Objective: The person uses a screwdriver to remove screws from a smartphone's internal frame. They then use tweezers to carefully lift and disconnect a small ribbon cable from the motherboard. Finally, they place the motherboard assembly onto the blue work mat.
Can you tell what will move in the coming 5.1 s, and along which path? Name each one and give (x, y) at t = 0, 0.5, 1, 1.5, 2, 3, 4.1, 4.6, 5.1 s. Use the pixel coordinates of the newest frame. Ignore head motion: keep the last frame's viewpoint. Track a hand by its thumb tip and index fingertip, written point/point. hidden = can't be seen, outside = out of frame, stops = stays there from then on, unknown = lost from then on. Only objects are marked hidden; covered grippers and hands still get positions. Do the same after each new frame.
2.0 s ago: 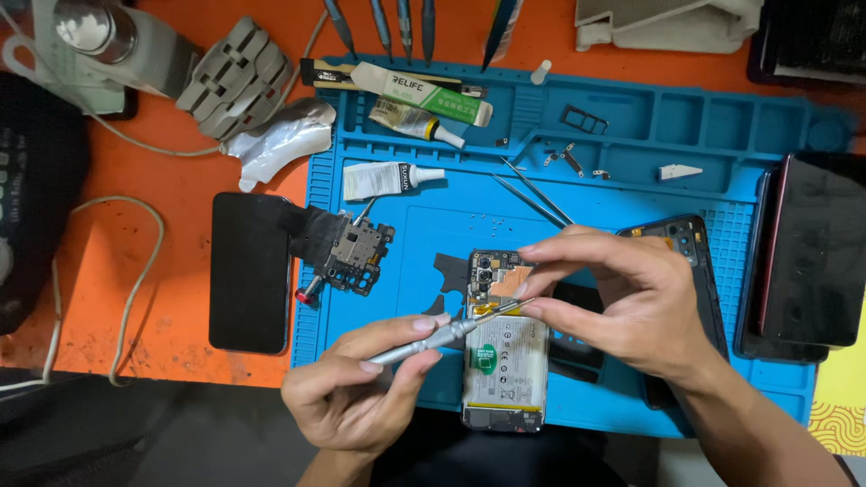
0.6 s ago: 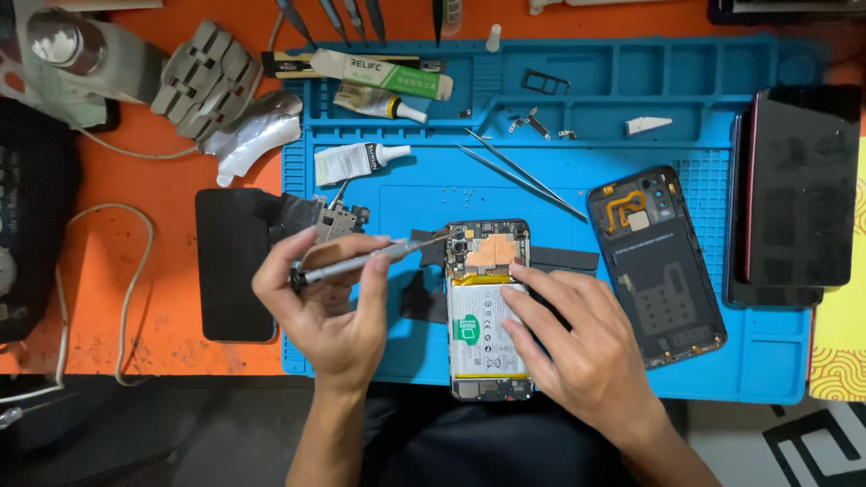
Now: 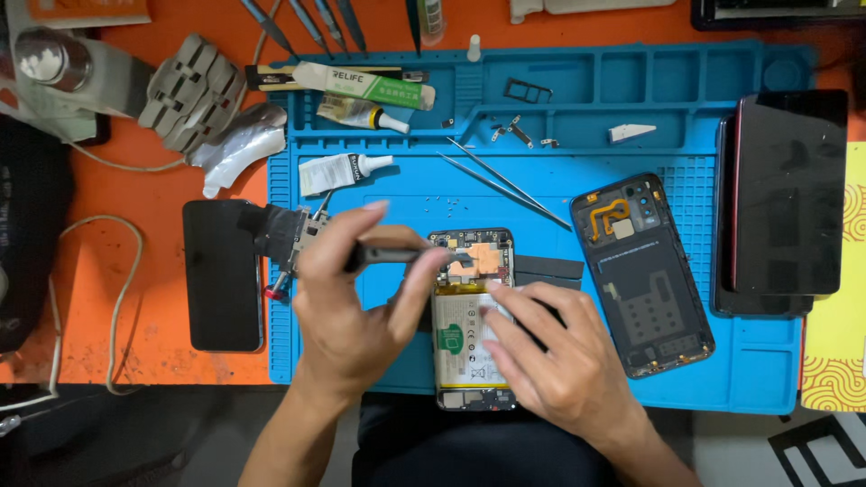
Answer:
silver precision screwdriver: (403, 254) (469, 264) (478, 270) (486, 275) (495, 281) (501, 280) (516, 286) (387, 272) (419, 299)
left hand: (442, 255)/(377, 212) (503, 260)/(481, 221) (515, 276)/(512, 246) (518, 271)/(529, 266) (511, 295)/(540, 283) (497, 288)/(526, 286) (519, 309)/(543, 299) (406, 313)/(434, 284) (430, 335)/(457, 290)
right hand: (486, 336)/(488, 309) (481, 338)/(482, 307) (489, 333)/(492, 310) (496, 333)/(502, 323) (513, 316)/(521, 295) (516, 311)/(530, 301) (521, 321)/(540, 315) (512, 323)/(513, 304) (517, 324)/(514, 297)

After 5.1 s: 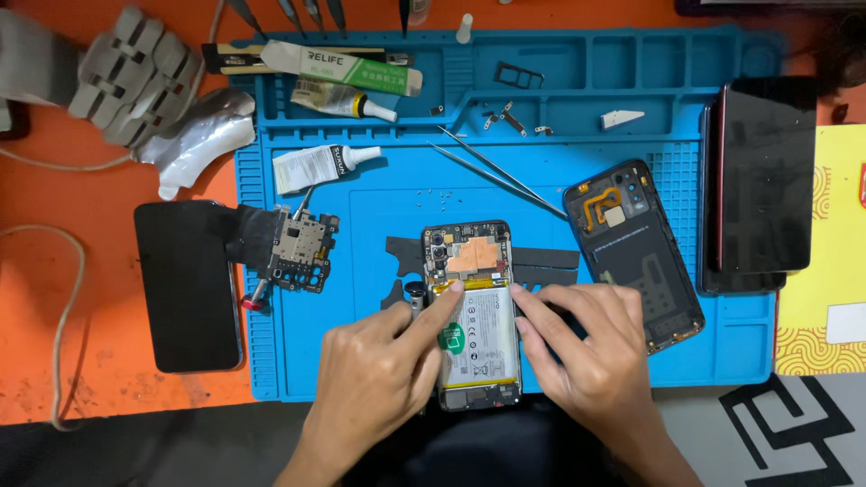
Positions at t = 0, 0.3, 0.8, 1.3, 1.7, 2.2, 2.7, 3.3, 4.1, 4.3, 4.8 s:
silver precision screwdriver: (415, 298) (416, 297) (416, 298) (417, 299) (417, 298) (416, 298) (414, 296) (416, 296) (414, 297) (409, 331) (463, 282)
left hand: (428, 334)/(456, 286) (430, 330)/(453, 285) (430, 330)/(456, 285) (434, 334)/(456, 288) (436, 335)/(455, 290) (431, 329)/(457, 287) (433, 329)/(455, 287) (434, 327)/(454, 288) (431, 329)/(453, 290) (425, 317)/(410, 244) (491, 273)/(470, 235)
right hand: (519, 317)/(516, 290) (527, 317)/(524, 304) (522, 318)/(523, 298) (533, 320)/(524, 293) (528, 317)/(520, 287) (530, 299)/(529, 289) (519, 280)/(522, 283) (518, 280)/(520, 280) (518, 282)/(515, 264) (504, 334)/(512, 299) (494, 357)/(492, 326)

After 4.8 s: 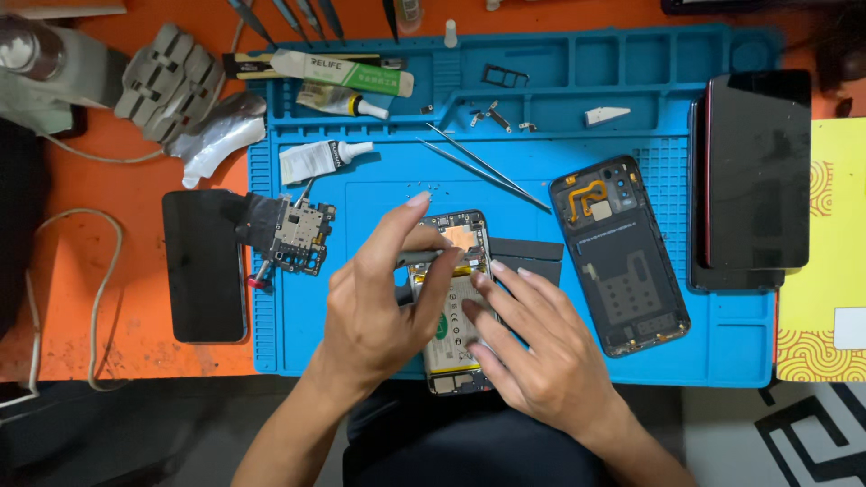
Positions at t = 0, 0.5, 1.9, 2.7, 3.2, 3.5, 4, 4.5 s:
silver precision screwdriver: (422, 256) (443, 256) hidden (447, 242) (406, 220) (381, 206) (396, 217) (307, 189)
small rectangular earpiece speaker: hidden hidden hidden hidden hidden (451, 243) (472, 259) (396, 202)
left hand: (455, 252)/(422, 209) (469, 254)/(451, 214) (438, 273)/(497, 275) (485, 243)/(462, 207) (460, 248)/(471, 226) (412, 201)/(360, 164) (425, 209)/(368, 180) (348, 178)/(269, 131)
right hand: (470, 340)/(467, 309) (470, 338)/(467, 305) (464, 340)/(465, 305) (504, 267)/(500, 257) (492, 259)/(494, 260) (492, 263)/(493, 245) (479, 276)/(498, 267) (504, 275)/(500, 269)

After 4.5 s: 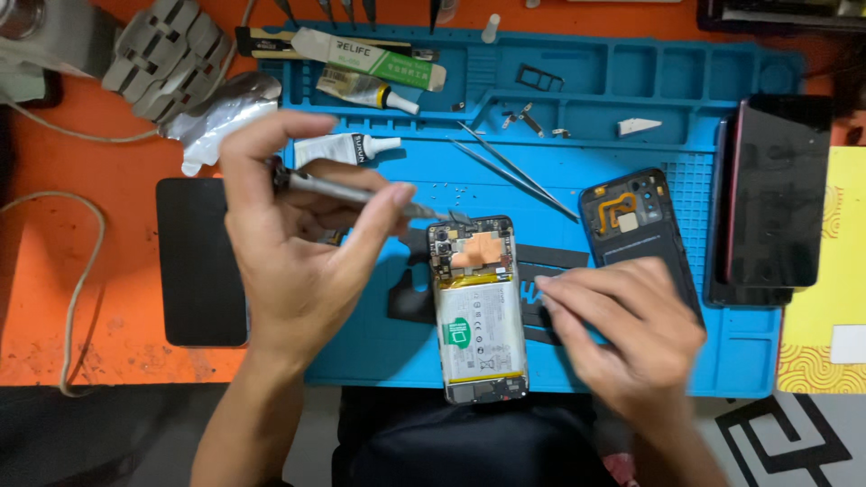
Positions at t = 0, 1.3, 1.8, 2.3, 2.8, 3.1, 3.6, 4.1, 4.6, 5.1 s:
silver precision screwdriver: (363, 198) (353, 174) (347, 159) (345, 173) (365, 177) (341, 160) (364, 159) stops
small rectangular earpiece speaker: (460, 216) (417, 165) (406, 143) (401, 169) (411, 177) (418, 176) (456, 200) stops
left hand: (405, 186)/(329, 132) (396, 182)/(353, 136) (375, 171)/(335, 137) (382, 183)/(331, 136) (404, 191)/(363, 141) (387, 176)/(321, 124) (389, 165)/(326, 135) (395, 170)/(323, 137) (389, 170)/(312, 137) (389, 173)/(312, 140)
right hand: (544, 291)/(542, 285) (493, 183)/(491, 173) (485, 214)/(476, 189) (484, 231)/(468, 201) (473, 254)/(477, 224) (472, 232)/(475, 217) (472, 225)/(476, 219) (470, 230)/(475, 215) (478, 227)/(483, 217) (479, 230)/(485, 223)

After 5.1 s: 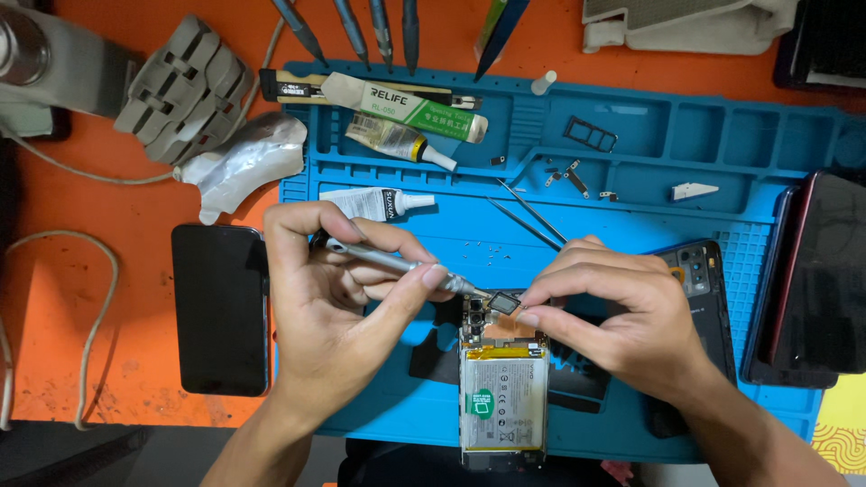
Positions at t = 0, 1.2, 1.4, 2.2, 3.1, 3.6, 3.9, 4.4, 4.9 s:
silver precision screwdriver: (403, 266) (398, 265) (398, 264) (403, 272) (410, 288) (411, 283) (411, 282) (412, 284) (411, 289)
small rectangular earpiece speaker: (505, 303) (502, 299) (502, 295) (511, 299) (512, 297) (518, 296) stops
left hand: (433, 273)/(351, 242) (434, 267)/(353, 235) (434, 266)/(350, 236) (433, 276)/(344, 254) (448, 296)/(367, 280) (443, 289)/(357, 269) (445, 291)/(359, 271) (446, 297)/(363, 278) (448, 300)/(362, 285)
right hand: (520, 316)/(527, 307) (506, 315)/(524, 305) (509, 319)/(520, 288) (523, 308)/(531, 300) (523, 301)/(530, 294) (525, 305)/(534, 288) (524, 299)/(533, 289) (534, 296)/(536, 291) (531, 294)/(539, 284)

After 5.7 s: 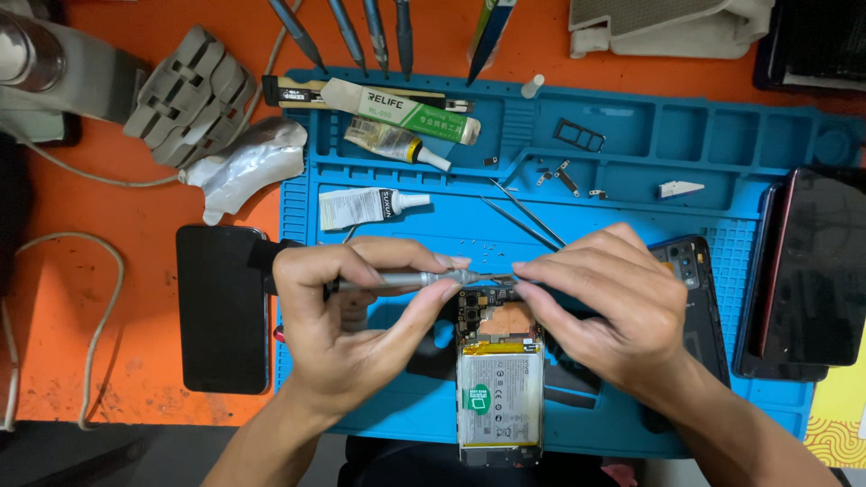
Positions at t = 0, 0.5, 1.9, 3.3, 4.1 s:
silver precision screwdriver: (411, 279) (415, 298) (434, 399) (437, 393) (439, 391)
metal tweezers: (525, 218) (525, 218) (518, 215) (574, 323) (575, 323)
small rectangular earpiece speaker: (503, 279) (519, 337) (526, 422) (526, 416) (527, 413)
left hand: (449, 288)/(375, 281) (458, 295)/(385, 264) (469, 399)/(409, 378) (470, 391)/(411, 369) (472, 391)/(416, 367)
right hand: (511, 279)/(518, 271) (568, 298)/(567, 284) (537, 242)/(555, 231) (613, 335)/(612, 322) (615, 343)/(601, 324)

